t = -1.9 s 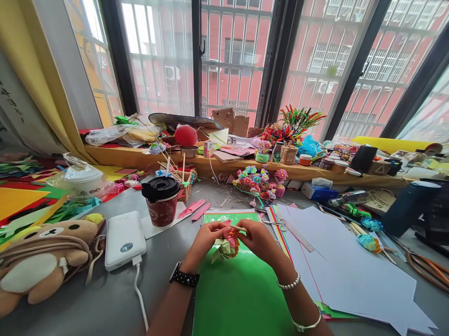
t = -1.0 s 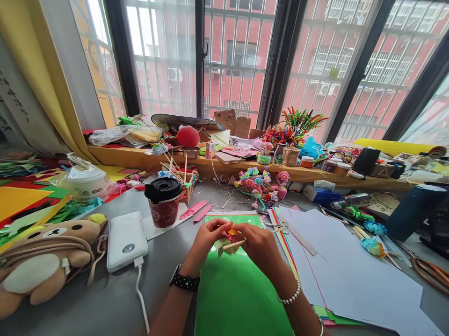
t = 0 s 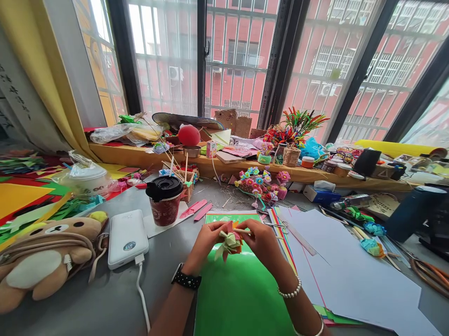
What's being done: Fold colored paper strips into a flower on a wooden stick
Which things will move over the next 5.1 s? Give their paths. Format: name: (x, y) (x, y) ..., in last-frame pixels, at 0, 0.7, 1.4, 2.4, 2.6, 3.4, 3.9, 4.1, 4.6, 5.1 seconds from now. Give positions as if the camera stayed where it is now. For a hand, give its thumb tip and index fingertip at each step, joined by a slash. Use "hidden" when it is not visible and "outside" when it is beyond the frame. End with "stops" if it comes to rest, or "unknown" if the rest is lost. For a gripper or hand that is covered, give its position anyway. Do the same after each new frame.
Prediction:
multicolored folded paper flower: (230, 241) (234, 229) (235, 230) (234, 231) (235, 235) (231, 243) (232, 241) (232, 240) (232, 235) (233, 224)
thin wooden stick: (242, 231) (250, 222) (249, 222) (247, 225) (248, 225) (244, 240) (245, 244) (246, 247) (246, 238) (249, 221)
left hand: (232, 223)/(236, 228) (242, 236)/(241, 221) (244, 234)/(242, 225) (243, 232)/(242, 227) (232, 221)/(241, 225) (234, 229)/(237, 231) (235, 229)/(235, 231) (235, 227)/(233, 231) (232, 223)/(231, 225) (231, 226)/(235, 225)
right hand: (239, 231)/(238, 232) (246, 225)/(239, 221) (246, 225)/(241, 226) (245, 227)/(238, 228) (244, 227)/(238, 229) (237, 233)/(236, 234) (238, 233)/(236, 236) (236, 236)/(236, 237) (239, 232)/(237, 231) (242, 222)/(243, 228)

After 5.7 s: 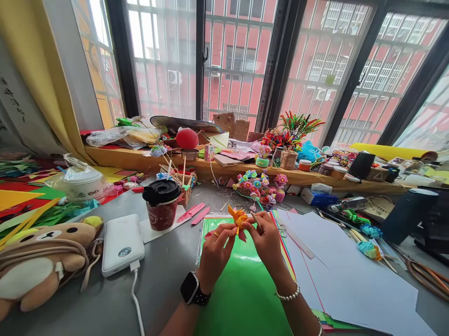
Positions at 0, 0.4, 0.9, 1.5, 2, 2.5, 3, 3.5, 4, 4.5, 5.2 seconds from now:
multicolored folded paper flower: (239, 220) (235, 218) (238, 219) (238, 222) (234, 227) (230, 224) (229, 223) (234, 227) stops
thin wooden stick: (250, 216) (255, 218) (251, 222) (254, 225) (249, 231) (244, 219) (243, 221) (244, 221) (244, 225) stops
left hand: (236, 235)/(240, 237) (230, 233)/(232, 234) (232, 235)/(237, 234) (235, 234)/(221, 209) (235, 231)/(232, 216) (230, 227)/(226, 214) (230, 227)/(224, 211) (236, 236)/(231, 218) (237, 237)/(233, 222) stops
right hand: (245, 221)/(244, 226) (242, 223)/(245, 226) (242, 225)/(241, 229) (243, 226)/(242, 226) (238, 230)/(237, 232) (242, 226)/(240, 222) (237, 232)/(239, 232) (238, 229)/(241, 236) (240, 230)/(237, 231) (240, 229)/(235, 230) (239, 230)/(235, 228)

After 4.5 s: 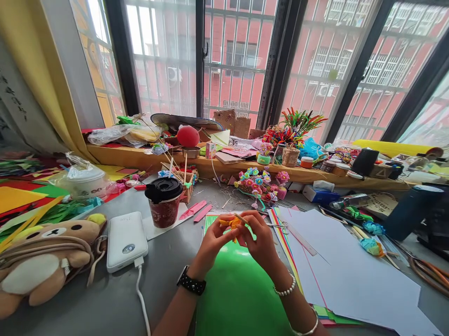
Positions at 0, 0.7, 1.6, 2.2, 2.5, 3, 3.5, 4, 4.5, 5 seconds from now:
thin wooden stick: (249, 222) (249, 223) (249, 219) (251, 220) (250, 221) (251, 219) (247, 219) (252, 221) (252, 220) (263, 211)
left hand: (237, 231)/(235, 221) (237, 232)/(234, 222) (239, 230)/(236, 221) (240, 231)/(239, 224) (240, 230)/(239, 224) (239, 231)/(238, 224) (236, 228)/(234, 220) (225, 228)/(228, 209) (227, 238)/(228, 215) (223, 228)/(227, 211)
right hand: (242, 226)/(237, 227) (241, 227)/(237, 225) (241, 225)/(239, 226) (242, 224)/(240, 226) (242, 224)/(239, 226) (241, 223)/(240, 226) (242, 221)/(241, 222) (239, 232)/(244, 225) (246, 230)/(245, 223) (266, 212)/(254, 207)

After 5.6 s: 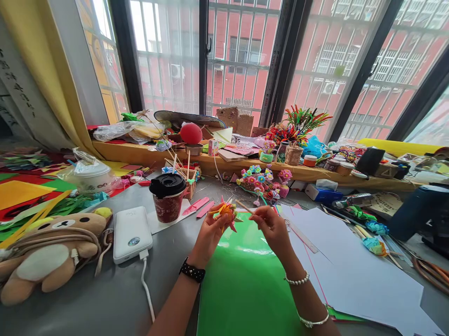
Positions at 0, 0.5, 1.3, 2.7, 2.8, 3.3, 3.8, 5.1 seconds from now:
multicolored folded paper flower: (226, 214) (233, 216) (235, 218) (235, 226) (235, 226) (236, 236) (236, 233) (237, 223)
thin wooden stick: (249, 211) (238, 219) (240, 218) (255, 229) (256, 230) (253, 228) (256, 237) (255, 232)
left hand: (229, 216)/(225, 206) (225, 210)/(232, 204) (227, 211)/(237, 208) (234, 227)/(234, 229) (234, 227)/(233, 228) (233, 228)/(232, 221) (234, 239)/(235, 238) (235, 229)/(238, 230)
right hand: (254, 216)/(253, 217) (243, 222)/(241, 220) (244, 222)/(242, 219) (239, 228)/(238, 229) (240, 228)/(238, 229) (245, 226)/(243, 229) (242, 238)/(240, 236) (239, 227)/(239, 232)

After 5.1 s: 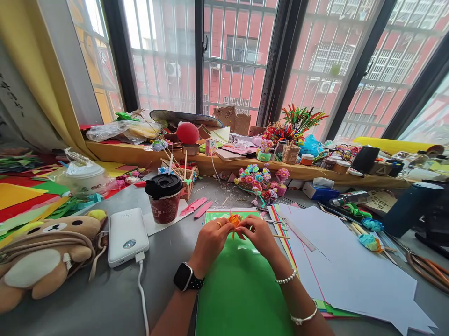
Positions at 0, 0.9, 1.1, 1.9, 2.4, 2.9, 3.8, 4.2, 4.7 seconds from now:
thin wooden stick: (253, 231) (245, 228) (237, 231) (238, 229) (238, 228) (239, 229) (237, 231) stops
left hand: (232, 229)/(235, 230) (202, 204)/(217, 206) (214, 206)/(229, 212) (224, 215)/(229, 204) (223, 217)/(226, 207) (223, 216)/(227, 206) (225, 221)/(228, 209) stops

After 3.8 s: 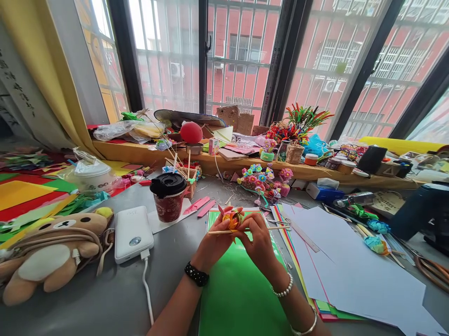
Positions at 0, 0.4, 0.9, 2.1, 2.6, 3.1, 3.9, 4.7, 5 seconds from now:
multicolored folded paper flower: (233, 220) (233, 221) (234, 221) (233, 226) (236, 230) (241, 221) stops
thin wooden stick: (240, 231) (241, 231) (241, 232) (243, 249) (244, 223) (250, 223) (250, 225) (254, 226) (256, 227)
left hand: (229, 220)/(232, 208) (229, 221)/(231, 209) (228, 221)/(232, 210) (230, 227)/(233, 216) (228, 224)/(235, 205) (234, 231)/(230, 200) (239, 241)/(239, 214) (236, 236)/(237, 214) (235, 232)/(235, 209)
right hand: (235, 229)/(238, 232) (236, 230)/(239, 233) (235, 230)/(239, 233) (237, 231)/(238, 237) (233, 246)/(237, 215) (241, 230)/(245, 213) (242, 239)/(241, 215) (241, 238)/(241, 219) (242, 231)/(244, 218)

